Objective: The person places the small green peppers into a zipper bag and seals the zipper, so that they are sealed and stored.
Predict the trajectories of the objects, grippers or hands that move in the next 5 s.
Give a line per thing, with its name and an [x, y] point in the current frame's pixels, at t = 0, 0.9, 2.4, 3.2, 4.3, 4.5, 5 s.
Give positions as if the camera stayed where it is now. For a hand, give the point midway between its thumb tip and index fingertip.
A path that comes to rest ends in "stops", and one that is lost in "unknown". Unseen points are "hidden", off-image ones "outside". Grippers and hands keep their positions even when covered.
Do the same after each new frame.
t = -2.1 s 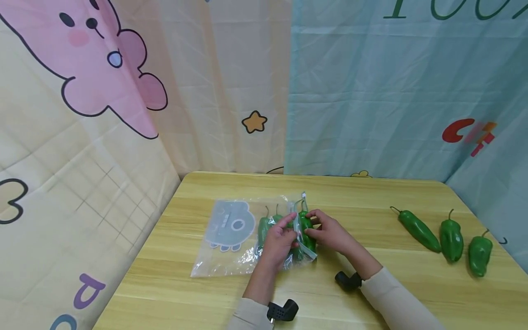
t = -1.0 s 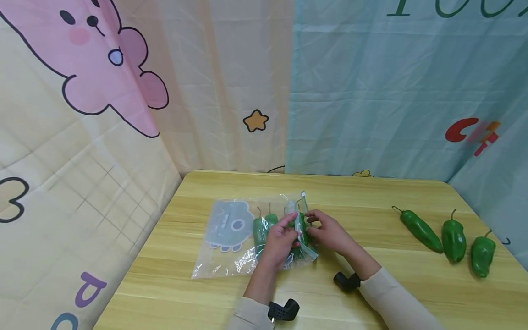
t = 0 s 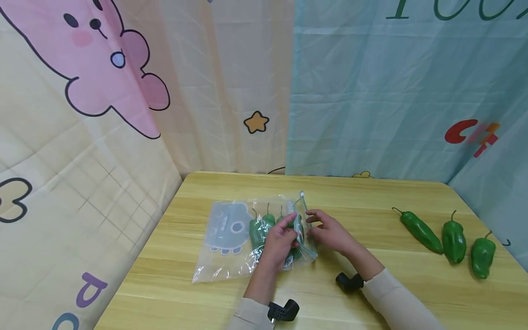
slender green pepper: [422, 231] [422, 231] [421, 229] [419, 230] [398, 227] [392, 225] [376, 219]
left hand: [297, 226] [298, 227] [287, 227] stops
right hand: [307, 223] [370, 211] [414, 220] [414, 225] [397, 218] [392, 216] [377, 210]

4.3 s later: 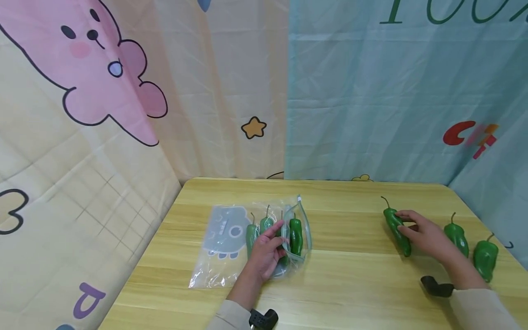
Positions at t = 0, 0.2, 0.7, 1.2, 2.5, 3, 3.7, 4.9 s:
slender green pepper: [398, 231] [391, 229] [376, 224] [364, 221] [322, 231] [315, 234] [307, 234] [302, 236]
right hand: [397, 222] [391, 220] [377, 214] [366, 212] [320, 222] [313, 224] [305, 224] [305, 222]

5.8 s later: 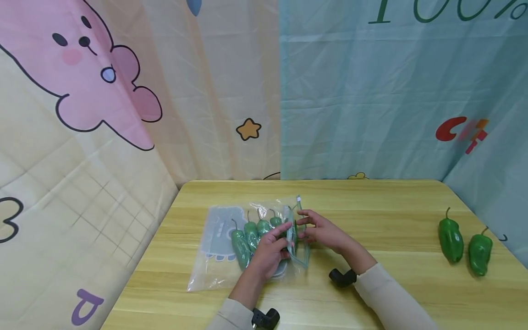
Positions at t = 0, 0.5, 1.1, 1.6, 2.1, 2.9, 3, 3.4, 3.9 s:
right hand: [299, 222] [303, 222] [324, 218] [351, 214] [380, 212] [433, 214] [438, 215] [463, 219] [465, 220]

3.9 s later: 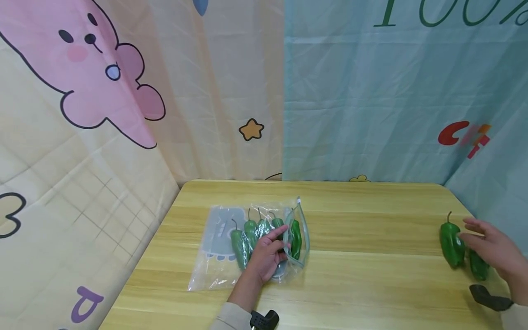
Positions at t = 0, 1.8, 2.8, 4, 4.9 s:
plump tapered green pepper: [451, 244] [439, 242] [407, 232] [364, 230] [341, 230]
right hand: [466, 225] [440, 233] [409, 224] [363, 220] [338, 221]

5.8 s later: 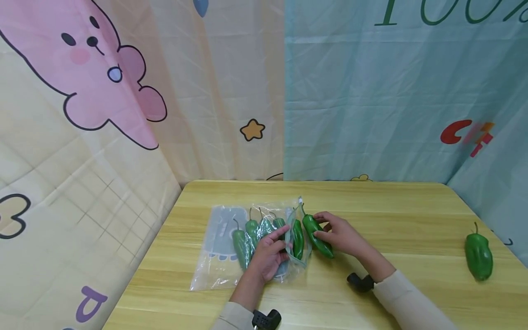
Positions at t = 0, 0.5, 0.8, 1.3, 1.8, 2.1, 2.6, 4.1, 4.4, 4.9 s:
plump tapered green pepper: [317, 236] [312, 236] [309, 235] [305, 236] [300, 236] stops
right hand: [312, 227] [306, 228] [307, 225] [302, 225] [300, 227] [302, 225] [301, 226] [346, 220] [361, 218] [379, 220]

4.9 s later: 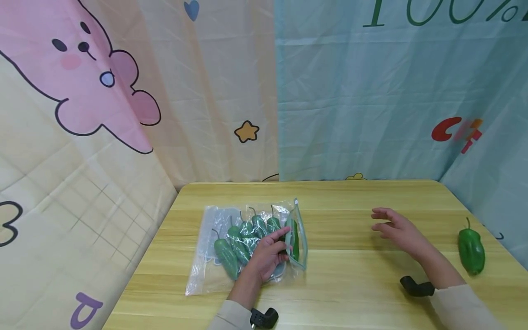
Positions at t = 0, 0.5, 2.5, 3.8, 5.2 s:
stubby green pepper: [471, 250] [471, 250] [470, 251] [445, 242] [388, 231]
right hand: [373, 218] [407, 218] [481, 234] [445, 227] [386, 219]

